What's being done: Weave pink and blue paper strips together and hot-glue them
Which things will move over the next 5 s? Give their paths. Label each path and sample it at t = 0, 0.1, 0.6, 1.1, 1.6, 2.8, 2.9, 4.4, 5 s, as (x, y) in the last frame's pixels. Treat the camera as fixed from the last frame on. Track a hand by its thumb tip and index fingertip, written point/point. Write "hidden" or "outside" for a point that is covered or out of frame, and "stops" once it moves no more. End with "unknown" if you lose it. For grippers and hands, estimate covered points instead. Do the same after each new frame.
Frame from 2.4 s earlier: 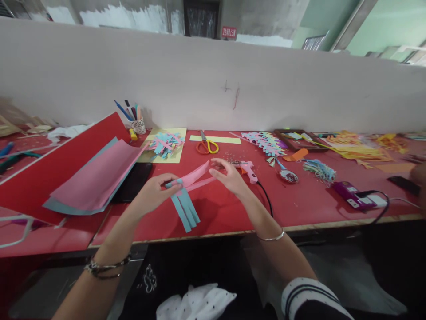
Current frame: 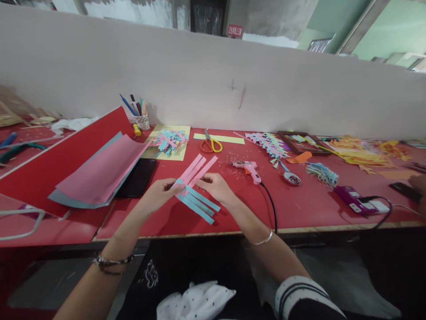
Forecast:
woven pink and blue paper strips: (188, 186) (188, 186) (190, 187) (172, 163) (197, 193) (193, 195) stops
pink hot glue gun: (249, 168) (249, 168) (249, 168) (249, 168) (249, 168) (249, 168) (249, 168) (216, 164) (220, 161)
left hand: (190, 187)/(185, 192) (191, 189)/(184, 193) (190, 191)/(185, 198) (170, 166)/(159, 176) (190, 200)/(189, 196) (191, 203)/(192, 198) (190, 203)/(191, 198) (234, 175)/(229, 182) (230, 174)/(229, 180)
right hand: (193, 182)/(195, 187) (193, 181)/(197, 187) (194, 181)/(196, 187) (213, 172)/(211, 174) (237, 184)/(234, 186) (202, 202)/(193, 195) (202, 203)/(194, 194) (224, 181)/(228, 178) (258, 149)/(253, 143)

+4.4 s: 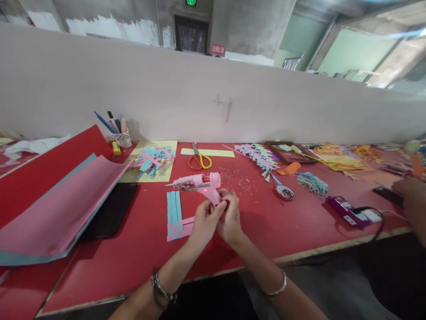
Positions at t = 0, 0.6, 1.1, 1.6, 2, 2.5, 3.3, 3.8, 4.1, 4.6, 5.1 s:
pink hot glue gun: (205, 186) (209, 181) (209, 183) (210, 183) (209, 182) (196, 177) (186, 179) (183, 180) (183, 181) (183, 180) (188, 179)
long translucent glue stick: (229, 148) (229, 148) (234, 148) (243, 147) (242, 129) (261, 166) (256, 160) (258, 143) (251, 144) (248, 141) (250, 139)
left hand: (225, 201)/(220, 209) (221, 198)/(220, 204) (223, 200)/(220, 207) (224, 200)/(219, 208) (223, 199)/(218, 209) (215, 191)/(212, 203) (205, 189)/(202, 203) (200, 193)/(200, 201) (200, 193)/(201, 202) (203, 192)/(203, 204) (208, 190)/(207, 202)
right hand: (214, 208)/(219, 204) (248, 163)/(243, 156) (247, 159)/(246, 158) (245, 156)/(239, 155) (245, 145)/(240, 143) (268, 171)/(262, 170) (247, 161)/(236, 163) (221, 158)/(214, 167) (216, 157)/(215, 166) (217, 153)/(213, 163) (215, 153)/(211, 161)

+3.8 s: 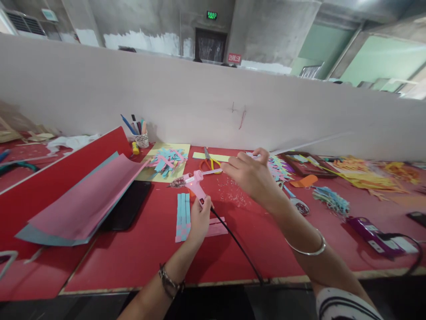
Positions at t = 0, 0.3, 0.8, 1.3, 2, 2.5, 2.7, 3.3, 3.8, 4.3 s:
woven pink and blue paper strips: (185, 227) (185, 227) (185, 227) (185, 227) (185, 227) (185, 227) (185, 227) (185, 227) (198, 226) (199, 228)
pink hot glue gun: (194, 183) (194, 184) (194, 183) (199, 183) (206, 183) (219, 177) (231, 175) (237, 187) (253, 196) (251, 193)
long translucent glue stick: (273, 154) (266, 154) (262, 151) (265, 149) (278, 152) (294, 167) (312, 176) (299, 178) (303, 203) (301, 187)
left hand: (210, 197)/(209, 206) (210, 197)/(210, 207) (213, 197)/(212, 209) (218, 195)/(216, 208) (226, 195)/(227, 201) (212, 244)/(211, 246) (156, 202)/(156, 200) (144, 195)/(134, 183) (204, 239)/(208, 226) (202, 236)/(204, 227)
right hand: (234, 165)/(226, 173) (228, 163)/(227, 172) (229, 160)/(224, 169) (228, 160)/(223, 167) (213, 197)/(221, 205) (222, 189)/(225, 194) (235, 187)/(232, 186) (238, 198)/(237, 195) (252, 204)/(256, 205) (252, 201)/(250, 197)

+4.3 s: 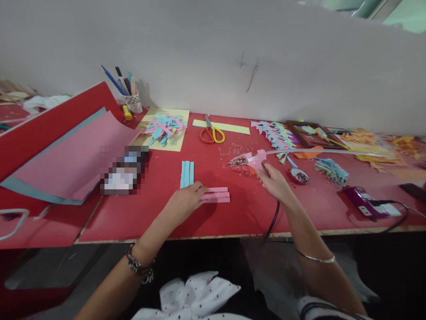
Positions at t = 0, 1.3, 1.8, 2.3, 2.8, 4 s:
woven pink and blue paper strips: (202, 193) (190, 188) (187, 187) (186, 188) (186, 188) (191, 189)
pink hot glue gun: (255, 162) (248, 155) (224, 174) (217, 179) (217, 178) (234, 176)
long translucent glue stick: (323, 151) (308, 141) (272, 142) (264, 143) (264, 143) (278, 145)
left hand: (204, 200)/(206, 193) (178, 181)/(183, 190) (176, 185)/(179, 191) (173, 185)/(176, 193) (173, 185)/(176, 193) (175, 185)/(178, 190)
right hand: (255, 170)/(254, 166) (245, 168)/(249, 160) (222, 188)/(230, 176) (219, 191)/(222, 180) (224, 190)/(222, 181) (243, 186)/(241, 181)

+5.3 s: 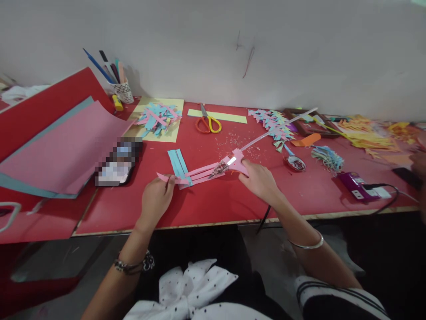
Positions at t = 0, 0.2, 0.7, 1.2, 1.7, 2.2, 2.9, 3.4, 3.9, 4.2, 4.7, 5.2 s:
pink hot glue gun: (232, 164) (234, 163) (234, 163) (236, 162) (238, 162) (240, 161) (246, 160) (258, 150) (241, 146) stops
long translucent glue stick: (278, 129) (280, 129) (280, 129) (283, 127) (286, 126) (288, 127) (294, 129) (324, 122) (282, 145) (274, 144) stops
left hand: (172, 176)/(176, 182) (172, 176)/(176, 181) (171, 177)/(175, 180) (171, 177)/(177, 181) (172, 176)/(176, 181) (172, 176)/(177, 183) (172, 177)/(178, 182) (172, 177)/(177, 182) (177, 175)/(180, 180) (193, 185)/(194, 176) (184, 191)/(189, 186) (183, 192)/(189, 186)
right hand: (243, 174)/(239, 167) (246, 174)/(242, 166) (240, 177)/(240, 166) (248, 173)/(243, 167) (242, 176)/(244, 166) (250, 173)/(246, 167) (257, 172)/(252, 166) (257, 164)/(261, 157) (233, 155)/(234, 147) (200, 171)/(198, 159) (222, 168)/(217, 168) (222, 171)/(218, 173)

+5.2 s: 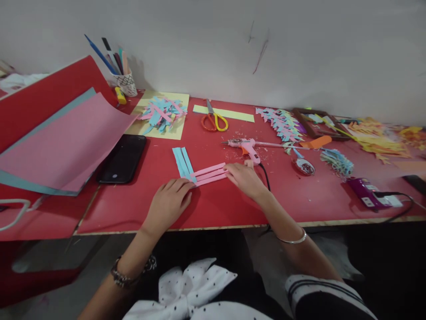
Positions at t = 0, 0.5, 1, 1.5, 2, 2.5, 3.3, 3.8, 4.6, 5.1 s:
pink hot glue gun: (248, 147) (248, 147) (248, 147) (248, 147) (248, 147) (248, 147) (248, 147) (247, 147) (239, 141) (238, 144)
long translucent glue stick: (281, 145) (281, 145) (281, 145) (281, 145) (281, 145) (281, 145) (281, 145) (284, 147) (298, 110) (299, 108)
left hand: (187, 193)/(193, 186) (187, 192)/(193, 187) (187, 192)/(193, 187) (187, 192)/(193, 186) (187, 193)/(194, 188) (184, 169)/(182, 154) (207, 169)/(206, 168) (201, 165)/(201, 167) (181, 173)/(186, 177) (178, 174)/(184, 176)
right hand: (228, 173)/(223, 174) (225, 174)/(222, 176) (211, 194)/(210, 181) (211, 193)/(211, 179) (215, 194)/(217, 179) (221, 190)/(221, 180) (246, 181)/(240, 176) (250, 155)/(250, 153) (246, 154)/(244, 142) (232, 158)/(242, 146)

